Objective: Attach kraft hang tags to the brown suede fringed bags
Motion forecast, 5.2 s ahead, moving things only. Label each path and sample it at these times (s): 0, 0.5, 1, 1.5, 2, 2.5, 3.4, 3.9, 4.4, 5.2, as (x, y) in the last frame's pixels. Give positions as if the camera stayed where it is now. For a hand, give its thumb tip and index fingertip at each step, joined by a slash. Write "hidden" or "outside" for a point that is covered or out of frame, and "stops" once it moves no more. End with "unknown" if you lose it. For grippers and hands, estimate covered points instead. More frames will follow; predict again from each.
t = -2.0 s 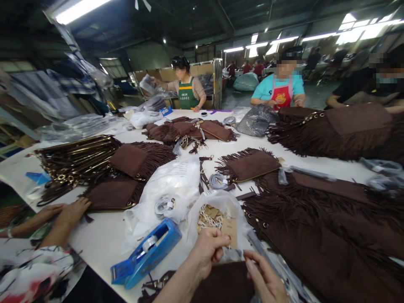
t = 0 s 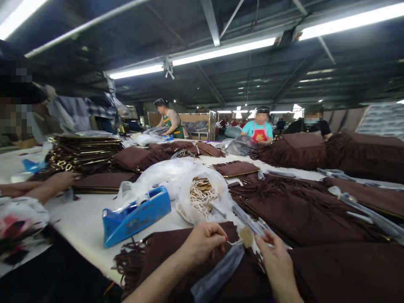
kraft hang tag with white string: (246, 237) (256, 282) (277, 296) hidden hidden hidden hidden hidden hidden hidden
brown suede fringed bag: (186, 265) (186, 265) (190, 267) (183, 265) (190, 272) (186, 273) (188, 280) (188, 284) stops
left hand: (227, 240)/(228, 244) (262, 262)/(261, 269) (228, 231)/(228, 224) (234, 241)/(234, 221) (246, 244)/(238, 238) (241, 235)/(241, 235) (242, 258)/(245, 247) (242, 253)/(244, 248) (241, 249)/(243, 247) (241, 249)/(244, 247)
right hand: (255, 234)/(258, 231) (253, 271)/(245, 258) (281, 260)/(276, 264) (248, 248)/(243, 257) (261, 241)/(256, 248) (245, 232)/(245, 243) (248, 240)/(245, 246) (250, 239)/(249, 246) (248, 241)/(248, 249) (247, 241)/(247, 250)

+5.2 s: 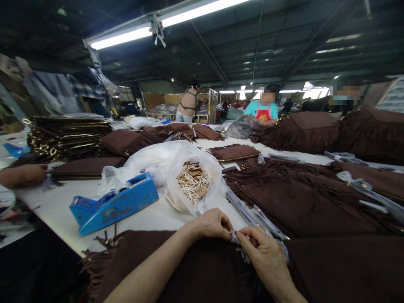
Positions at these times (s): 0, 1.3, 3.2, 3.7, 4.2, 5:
brown suede fringed bag: (177, 269) (177, 269) (167, 262) (167, 262) (169, 263) (171, 266)
left hand: (230, 240)/(234, 236) (226, 245)/(235, 236) (226, 246)/(232, 246) (223, 241)/(229, 244) (219, 220)/(224, 219) (228, 236)/(231, 230)

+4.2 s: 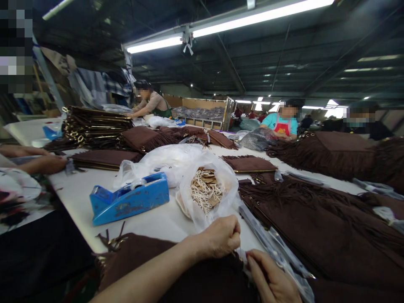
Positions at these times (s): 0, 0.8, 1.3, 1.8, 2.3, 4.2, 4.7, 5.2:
kraft hang tag with white string: hidden hidden hidden hidden (251, 258) hidden outside outside
brown suede fringed bag: (177, 276) (179, 279) (178, 281) (177, 287) (177, 287) (249, 271) hidden hidden
left hand: (233, 238)/(239, 237) (243, 258)/(245, 252) (242, 254)/(243, 254) (246, 239)/(245, 239) (242, 254)/(250, 248) unknown

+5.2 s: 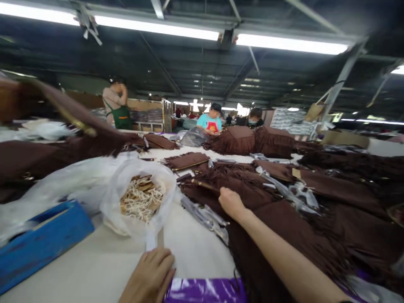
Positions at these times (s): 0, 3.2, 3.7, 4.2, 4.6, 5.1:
brown suede fringed bag: (237, 194) (145, 260) stops
kraft hang tag with white string: hidden (150, 202) (168, 220) (162, 205) (166, 211) (179, 216)
right hand: (221, 193)/(224, 192) (154, 172)/(161, 176) (164, 197)/(171, 201) (170, 192)/(170, 192) (175, 183)/(173, 182) (181, 169)/(183, 167)

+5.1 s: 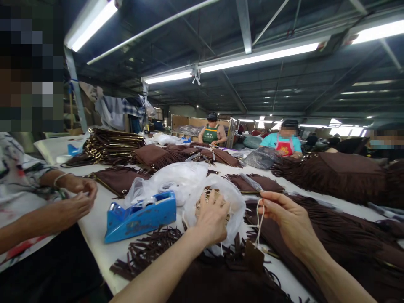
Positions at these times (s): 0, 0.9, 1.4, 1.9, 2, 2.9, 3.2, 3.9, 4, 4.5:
brown suede fringed bag: (208, 282) (208, 282) (208, 282) (208, 282) (208, 282) outside outside outside outside outside
kraft hang tag with white string: (254, 257) hidden hidden outside outside hidden hidden hidden hidden hidden
left hand: (224, 224)/(233, 205) (311, 290)/(304, 279) (349, 302)/outside outside outside outside outside outside outside outside
right hand: (262, 199)/(261, 197) (319, 282)/(306, 267) outside/(314, 290) outside/(331, 286) outside/(337, 282) outside outside outside outside outside

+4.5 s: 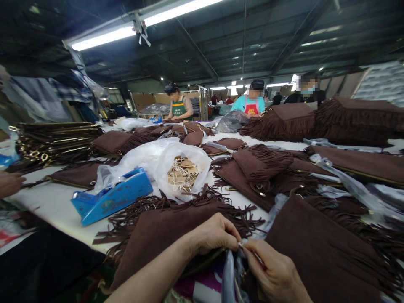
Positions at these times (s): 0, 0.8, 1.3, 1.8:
left hand: (237, 248)/(245, 246) (231, 244)/(244, 248) (239, 244)/(243, 251) (229, 220)/(232, 226)
right hand: (246, 251)/(241, 254) (247, 252)/(247, 263) unknown

